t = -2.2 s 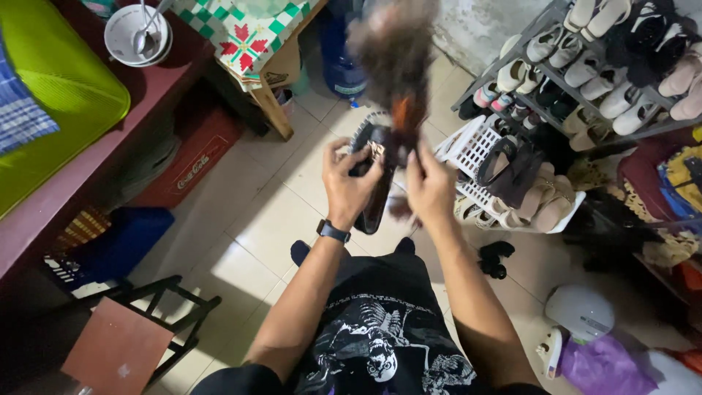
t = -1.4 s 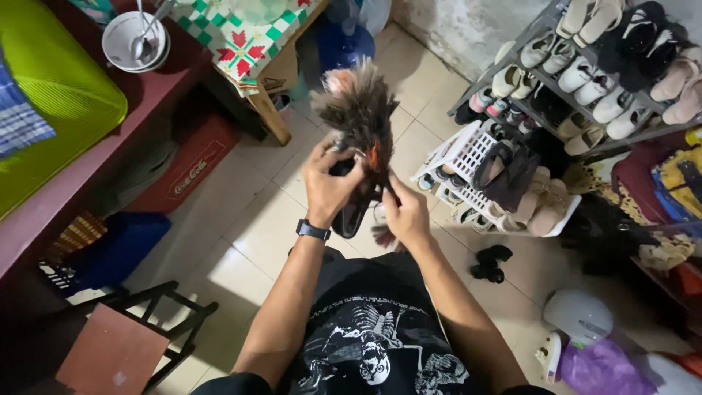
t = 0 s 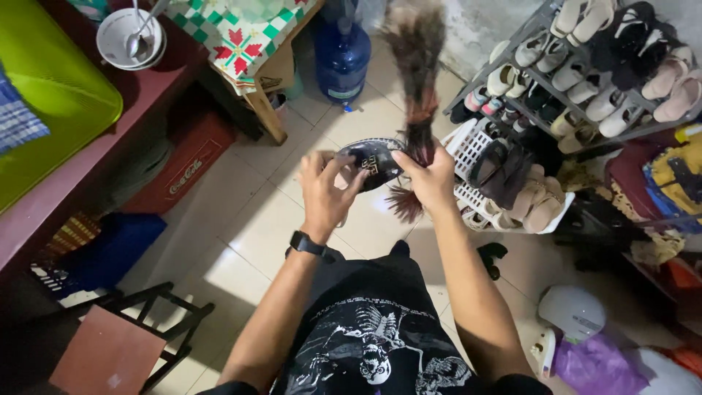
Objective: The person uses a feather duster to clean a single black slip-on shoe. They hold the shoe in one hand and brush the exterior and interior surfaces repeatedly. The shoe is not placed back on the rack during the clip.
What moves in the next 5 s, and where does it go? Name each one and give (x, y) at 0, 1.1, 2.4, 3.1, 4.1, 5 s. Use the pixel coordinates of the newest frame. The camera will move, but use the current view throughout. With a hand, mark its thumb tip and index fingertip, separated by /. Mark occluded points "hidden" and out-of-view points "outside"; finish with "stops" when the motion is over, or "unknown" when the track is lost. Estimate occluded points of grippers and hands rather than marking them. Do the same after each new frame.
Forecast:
black slip-on shoe: (364, 165) (316, 158) (324, 161) (323, 161) (333, 159) (304, 150)
feather duster: (418, 99) (364, 147) (357, 136) (363, 143) (398, 121) (384, 127)
left hand: (366, 176)/(353, 159) (351, 177)/(353, 162) (358, 171)/(365, 155) (347, 181)/(354, 154) (351, 175)/(357, 152) (318, 142)/(302, 123)
right hand: (396, 154)/(405, 140) (411, 172)/(409, 157) (404, 165)/(399, 151) (410, 172)/(402, 155) (429, 157)/(432, 144) (401, 164)/(405, 159)

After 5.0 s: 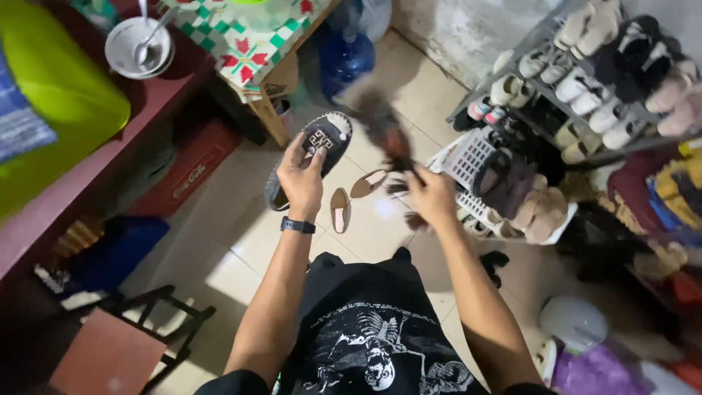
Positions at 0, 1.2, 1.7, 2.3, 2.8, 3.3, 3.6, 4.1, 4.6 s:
black slip-on shoe: (310, 157) (351, 145) (341, 151) (326, 142) (340, 152) (336, 180) (290, 163) (337, 161) (313, 175)
feather duster: (389, 134) (388, 97) (399, 133) (388, 155) (349, 144) (358, 123) (379, 146) (364, 121) (371, 174)
left hand: (324, 149)/(308, 130) (340, 136)/(332, 121) (325, 138)/(318, 123) (316, 141)/(307, 123) (340, 146)/(331, 137) (373, 165)/(363, 144) (322, 142)/(307, 135) (351, 192)/(361, 182) (327, 157)/(318, 142)
right hand: (406, 171)/(410, 166) (401, 154)/(403, 155) (405, 177)/(410, 183) (400, 198)/(401, 196) (390, 183)/(388, 175) (395, 169)/(402, 171) (410, 188)/(414, 185) (396, 167)/(404, 167) (406, 208)/(402, 203)

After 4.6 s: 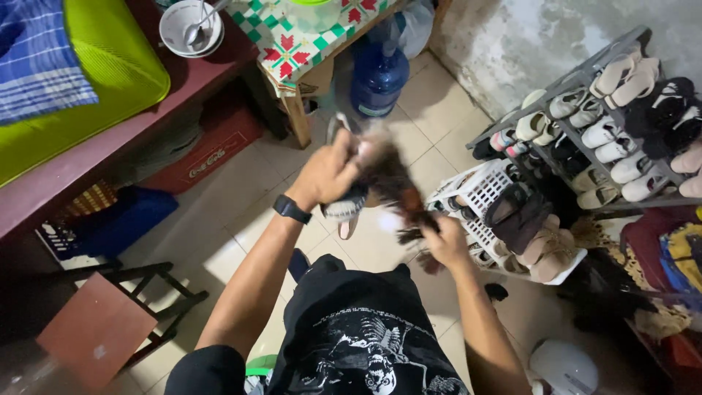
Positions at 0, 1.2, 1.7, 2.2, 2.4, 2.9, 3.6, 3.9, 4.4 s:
black slip-on shoe: (344, 176) (381, 177) (356, 168) (342, 168) (344, 170) (345, 165) (378, 168) (374, 151) (367, 129)
feather duster: (395, 184) (432, 134) (446, 141) (400, 131) (399, 130) (401, 112) (431, 117) (421, 137) (412, 174)
left hand: (362, 160)/(355, 144) (396, 184)/(391, 154) (387, 178)/(376, 166) (371, 177)/(368, 176) (374, 170)/(363, 178) (364, 167)/(349, 180) (374, 167)/(363, 172) (365, 147)/(357, 154) (351, 125)/(352, 122)
right hand: (423, 224)/(420, 218) (451, 185)/(455, 190) (467, 189)/(475, 196) (417, 189)/(420, 193) (419, 174)/(420, 180) (414, 163)/(417, 171) (425, 171)/(427, 179) (422, 181)/(420, 186) (412, 207)/(408, 206)

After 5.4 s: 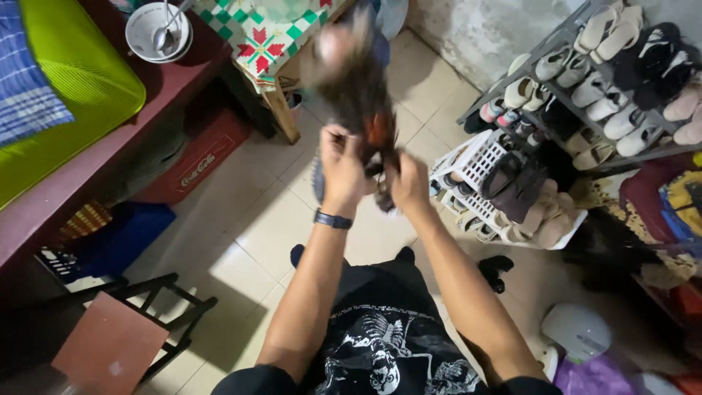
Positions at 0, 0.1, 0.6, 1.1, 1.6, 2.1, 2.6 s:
black slip-on shoe: (326, 170) (332, 104) (318, 164) (343, 153) (373, 173) (380, 183) (397, 207)
feather duster: (364, 104) (369, 142) (369, 104) (382, 126) (386, 117) (407, 115) (404, 93)
left hand: (356, 134)/(348, 131) (332, 123)/(322, 119) (360, 131)/(354, 130) (367, 178)/(377, 175) (399, 182)/(399, 167) (400, 207)/(378, 206) (413, 238)/(393, 235)
right hand: (388, 159)/(389, 158) (391, 183)/(391, 182) (400, 154)/(409, 162) (414, 171)/(427, 179) (414, 177)/(416, 180) (427, 171)/(432, 175) (432, 146)/(441, 154)

